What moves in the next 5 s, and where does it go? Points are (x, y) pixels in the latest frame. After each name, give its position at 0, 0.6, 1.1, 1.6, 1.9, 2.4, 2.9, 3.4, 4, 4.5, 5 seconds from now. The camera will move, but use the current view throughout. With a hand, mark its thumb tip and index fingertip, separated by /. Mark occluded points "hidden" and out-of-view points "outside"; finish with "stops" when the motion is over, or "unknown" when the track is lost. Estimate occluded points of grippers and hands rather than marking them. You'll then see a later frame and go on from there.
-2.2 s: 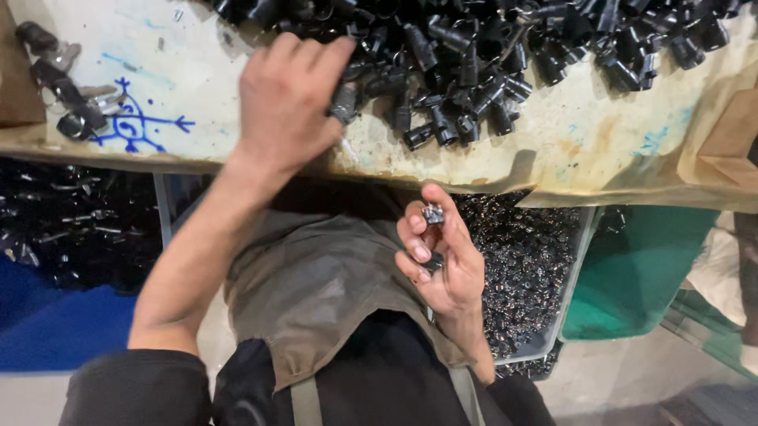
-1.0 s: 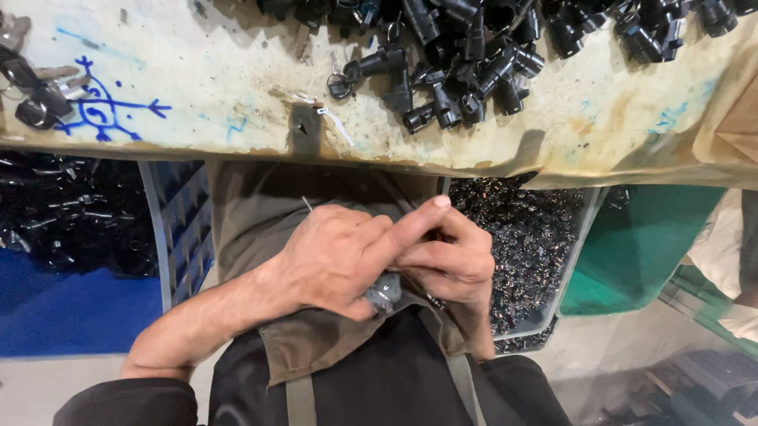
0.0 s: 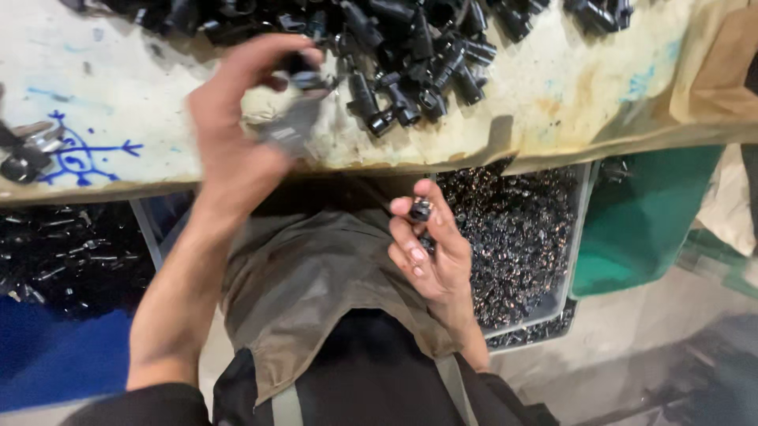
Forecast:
black lock housing with key: (302, 73) (359, 252) hidden hidden hidden hidden hidden hidden hidden hidden hidden
black lock housing with key: (361, 95) (361, 95) (361, 95) (361, 95) (361, 95) (361, 95) (258, 134) (370, 247) hidden hidden hidden
small black switch insert: hidden hidden hidden hidden hidden hidden (414, 215) (398, 221) hidden hidden hidden
left hand: (315, 113)/(294, 60) (378, 271)/(378, 186) (356, 299)/(395, 188) (349, 306)/(364, 197) (325, 295)/(366, 185) (300, 156)/(319, 112) (299, 141)/(268, 108) (382, 245)/(374, 228) (364, 284)/(393, 184) (342, 294)/(396, 195) (155, 286)/(84, 231)
right hand: (439, 216)/(424, 191) (370, 267)/(386, 247) (370, 267)/(379, 255) (347, 279)/(360, 268) (348, 271)/(350, 256) (434, 185)/(413, 165) (438, 209)/(411, 189) (416, 222)/(412, 203) (374, 263)/(385, 247) (368, 268)/(367, 257) (432, 193)/(415, 166)

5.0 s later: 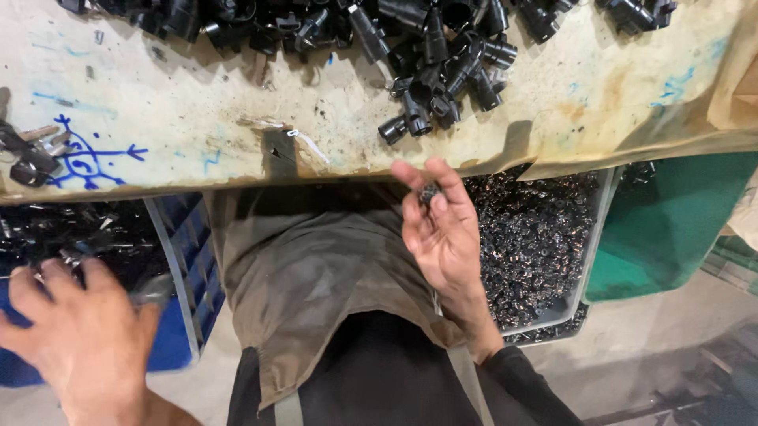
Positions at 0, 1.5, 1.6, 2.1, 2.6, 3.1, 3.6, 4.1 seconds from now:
black lock housing with key: (393, 129) (389, 265) (330, 250) outside (39, 198) (182, 251) (321, 302) (377, 251)
small black switch insert: (429, 193) hidden (404, 264) hidden hidden hidden hidden hidden
left hand: (165, 282)/(94, 228) (394, 287)/(428, 206) (385, 285)/(420, 221) outside (433, 410)/(396, 423) (355, 415)/outside (358, 284)/(366, 265) (385, 268)/(409, 188)
right hand: (443, 200)/(427, 170) (396, 279)/(410, 260) (411, 268)/(418, 249) (521, 183)/(524, 173) (490, 173)/(520, 175) (476, 171)/(498, 160) (620, 224)/(607, 210) (463, 259)/(469, 241)

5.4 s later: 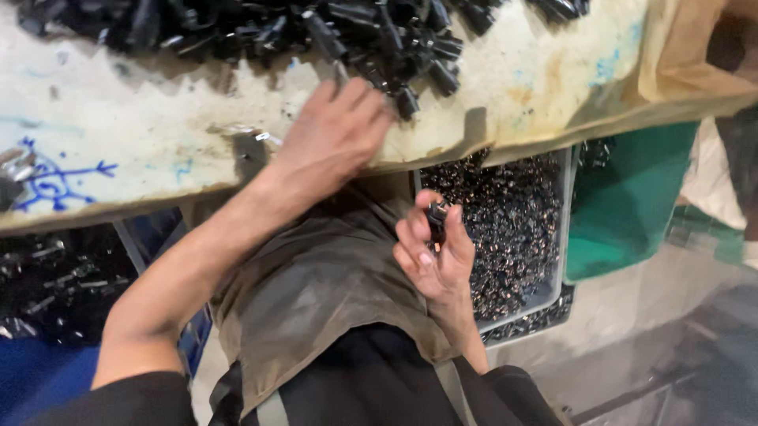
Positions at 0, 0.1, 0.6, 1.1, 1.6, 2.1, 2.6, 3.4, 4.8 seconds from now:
black lock housing with key: (365, 143) (365, 145) (343, 244) hidden hidden hidden hidden hidden hidden
black lock housing with key: (404, 101) (404, 101) (404, 101) (404, 101) (404, 101) (404, 101) (404, 101) (377, 79) hidden
small black switch insert: (437, 213) (442, 223) (362, 239) hidden hidden hidden hidden hidden hidden
left hand: (365, 136)/(387, 102) (354, 153)/(364, 117) (359, 265)/(357, 191) (355, 285)/(377, 179) (339, 284)/(352, 169) (314, 291)/(338, 189) (374, 165)/(368, 87) (359, 84)/(365, 70) (340, 296)/(378, 194)
right hand: (459, 211)/(425, 204) (464, 213)/(430, 217) (366, 255)/(381, 238) (358, 255)/(366, 242) (339, 253)/(349, 242) (325, 270)/(321, 252) (458, 196)/(420, 200) (466, 221)/(452, 197) (354, 267)/(349, 255)

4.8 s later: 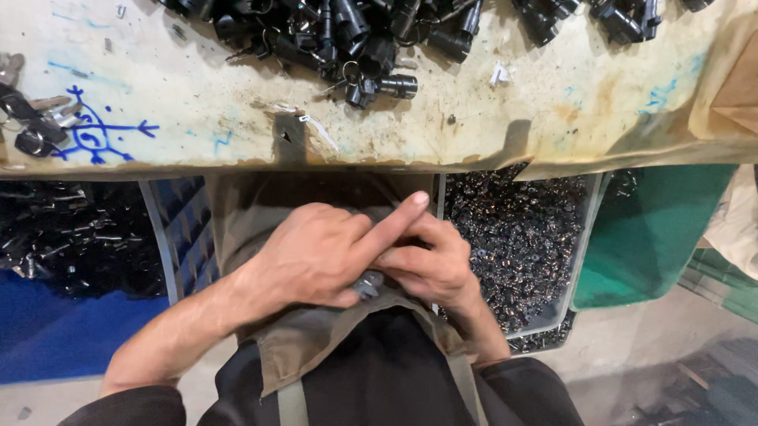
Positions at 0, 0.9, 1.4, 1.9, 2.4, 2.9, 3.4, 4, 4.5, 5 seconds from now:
black lock housing with key: (393, 86) (380, 87) (382, 248) hidden hidden hidden hidden hidden hidden hidden
black lock housing with key: hidden hidden (361, 87) (361, 87) (361, 87) (361, 87) (292, 133) (385, 252) hidden hidden
small black switch insert: hidden (458, 225) (393, 245) hidden hidden hidden hidden hidden hidden hidden
small black switch insert: hidden hidden hidden hidden hidden (440, 200) (445, 219) (395, 253) hidden hidden
left hand: (358, 290)/(415, 194) (394, 110)/(371, 77) (393, 266)/(407, 183) (384, 299)/(425, 209) (337, 276)/(381, 179) (371, 124)/(344, 73) (277, 160)/(295, 117) (397, 282)/(420, 199) (349, 277)/(396, 181) (248, 112)/(276, 48)
right hand: (376, 263)/(375, 251) (491, 223)/(459, 208) (400, 257)/(415, 244) (374, 277)/(389, 268) (363, 259)/(362, 241) (468, 192)/(429, 177) (473, 228)/(450, 197) (397, 250)/(411, 247) (375, 264)/(373, 244) (467, 167)/(497, 160)

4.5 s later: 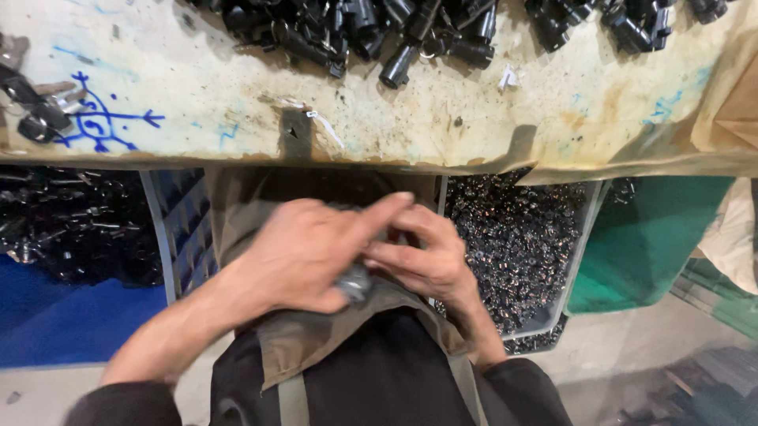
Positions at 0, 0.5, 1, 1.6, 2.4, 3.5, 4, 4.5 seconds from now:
black lock housing with key: (310, 50) (310, 50) (250, 66) (319, 178) (387, 255) hidden hidden hidden
black lock housing with key: hidden hidden hidden hidden hidden hidden outside (224, 210)
small black switch insert: hidden hidden hidden hidden hidden (440, 190) (462, 218) (428, 202)
left hand: (352, 275)/(403, 181) (256, 106)/(288, 43) (284, 169)/(281, 98) (306, 227)/(286, 165) (399, 275)/(420, 193) (179, 245)/(110, 174) outside (240, 228)/(263, 202)
right hand: (377, 263)/(376, 243) (470, 169)/(501, 163) (474, 200)/(485, 200) (568, 241)/(570, 219) (397, 271)/(416, 253) (461, 200)/(445, 159) (478, 225)/(464, 192) (450, 204)/(438, 188)

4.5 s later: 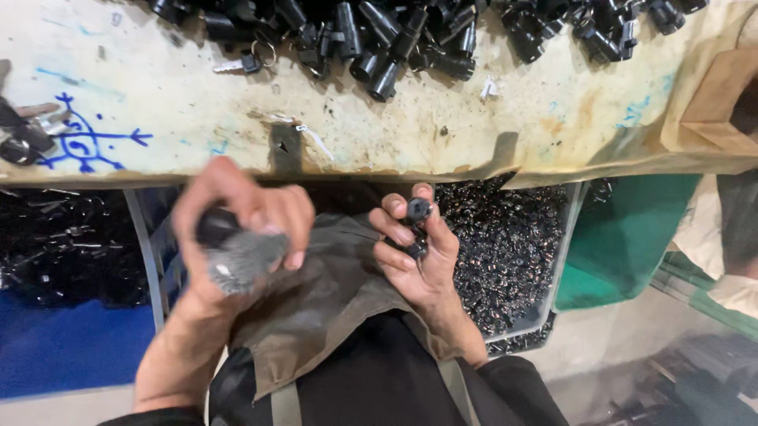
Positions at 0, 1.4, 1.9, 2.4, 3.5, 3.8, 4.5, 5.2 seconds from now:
black lock housing with key: hidden hidden (231, 46) (231, 46) (231, 46) (221, 58) (298, 171) (361, 262)
small black switch insert: hidden (397, 199) (421, 221) hidden hidden hidden hidden hidden
small black switch insert: hidden hidden hidden hidden (392, 200) (449, 211) (451, 206) hidden
left hand: (237, 245)/(258, 217) (257, 48)/outside (310, 190)/(284, 157) (366, 285)/(403, 180) (207, 89)/(201, 29) (256, 82)/(218, 38) (442, 409)/(431, 361) (362, 289)/(389, 184)
right hand: (440, 210)/(427, 195) (428, 209)/(392, 187) (453, 228)/(439, 212) (379, 249)/(389, 244) (410, 203)/(377, 186) (476, 209)/(448, 202) (471, 198)/(450, 196) (368, 268)/(381, 255)

